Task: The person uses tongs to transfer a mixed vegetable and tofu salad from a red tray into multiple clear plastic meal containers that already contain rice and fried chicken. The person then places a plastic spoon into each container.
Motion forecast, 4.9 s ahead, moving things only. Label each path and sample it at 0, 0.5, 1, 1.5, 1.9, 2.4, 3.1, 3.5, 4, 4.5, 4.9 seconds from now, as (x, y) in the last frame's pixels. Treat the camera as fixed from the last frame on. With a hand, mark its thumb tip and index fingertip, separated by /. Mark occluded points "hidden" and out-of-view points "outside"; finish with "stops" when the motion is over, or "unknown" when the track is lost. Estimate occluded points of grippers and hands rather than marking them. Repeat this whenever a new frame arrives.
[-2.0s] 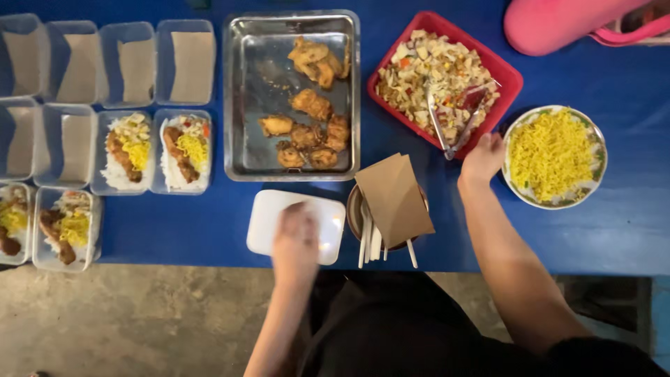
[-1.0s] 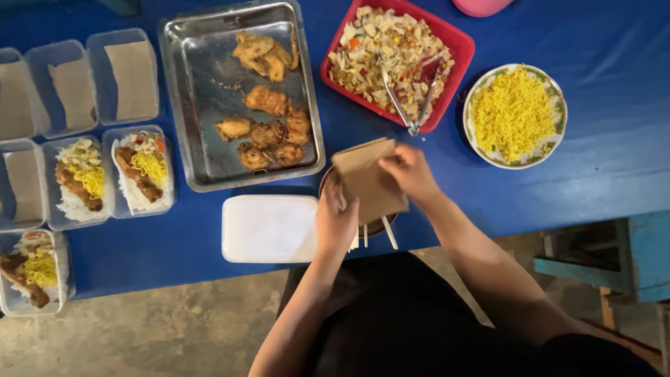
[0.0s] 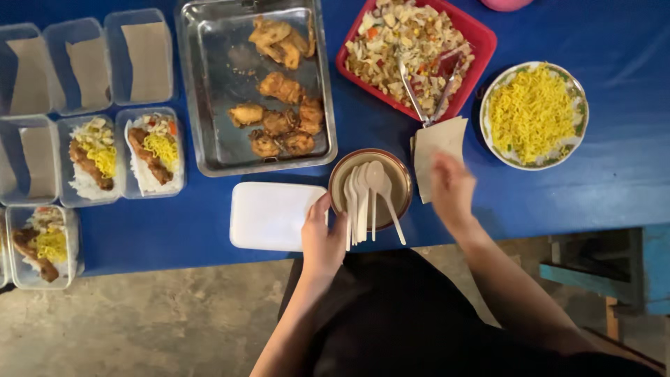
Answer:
brown-rimmed plate of plastic spoons: (370, 190) (372, 189) (401, 177) (390, 248) (202, 250) (149, 231) (84, 229) (34, 227) (3, 227) (15, 228) (12, 228)
stack of white plastic lids: (278, 217) (278, 217) (325, 192) (292, 193) (285, 190) stops
white plastic spoon: (390, 205) (381, 207) (383, 210) (367, 273) (180, 293) (154, 248) (90, 234) (38, 230) (29, 229) (31, 228) (60, 166)
left hand: (342, 212)/(331, 192) (238, 208)/(205, 203) (296, 195)/(289, 180) (270, 238)/(294, 173) (181, 239)/(212, 214) (168, 230)/(181, 226) (118, 233)/(134, 219) (84, 231)/(97, 211) (62, 230)/(78, 209) (69, 229)/(88, 206) (54, 241)/(69, 227)
right hand: (436, 165)/(437, 151) (412, 201)/(404, 182) (419, 210)/(423, 193) (404, 287)/(408, 269) (275, 265)/(284, 242) (208, 224)/(214, 213) (163, 250)/(164, 249) (122, 247)/(127, 245) (106, 244)/(114, 237) (99, 243)/(113, 240) (122, 204)/(130, 193)

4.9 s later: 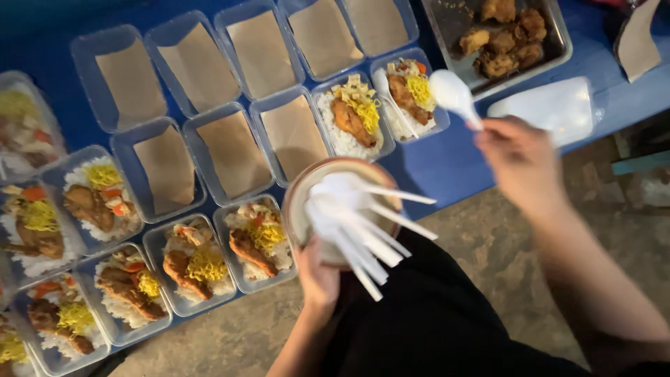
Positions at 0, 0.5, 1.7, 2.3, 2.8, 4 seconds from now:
brown-rimmed plate of plastic spoons: (342, 213) (254, 256) (270, 247) (181, 292) (174, 276) (162, 284)
white plastic spoon: (456, 99) (315, 122) (310, 130) stops
white plastic spoon: (387, 193) (270, 220) (271, 239) (290, 220) (314, 199) (299, 203)
white plastic spoon: hidden (294, 233) (309, 232) (220, 267) (217, 260) (207, 269)
left hand: (314, 241)/(311, 225) (242, 293)/(258, 257) (251, 289)/(254, 254) (166, 341)/(175, 296) (145, 319)/(154, 289) (131, 325)/(142, 290)
right hand: (481, 140)/(474, 130) (333, 143)/(335, 139) (328, 226)/(322, 219) (332, 238)/(326, 233) (341, 224)/(346, 225) (317, 233)/(321, 237)

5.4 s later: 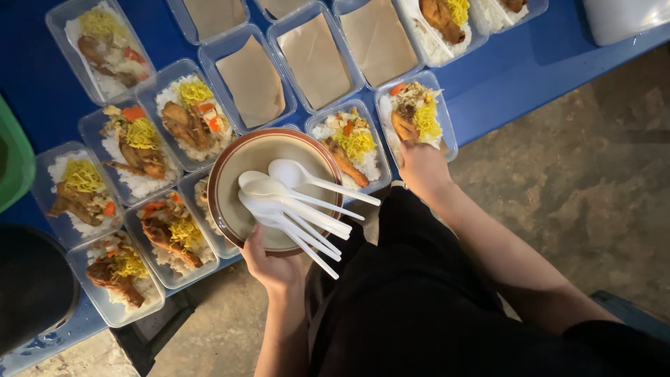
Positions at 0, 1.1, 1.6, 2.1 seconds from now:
brown-rimmed plate of plastic spoons: (275, 192) (301, 181) (319, 185) (328, 192)
white plastic spoon: (314, 181) (327, 170) (340, 177) (310, 181)
left hand: (253, 229)/(254, 202) (281, 215)/(271, 188) (291, 213)/(285, 185) (301, 223)/(287, 191)
right hand: (403, 157)/(406, 153) (377, 186)/(383, 170) (371, 206)/(372, 190) (318, 184)/(330, 179)

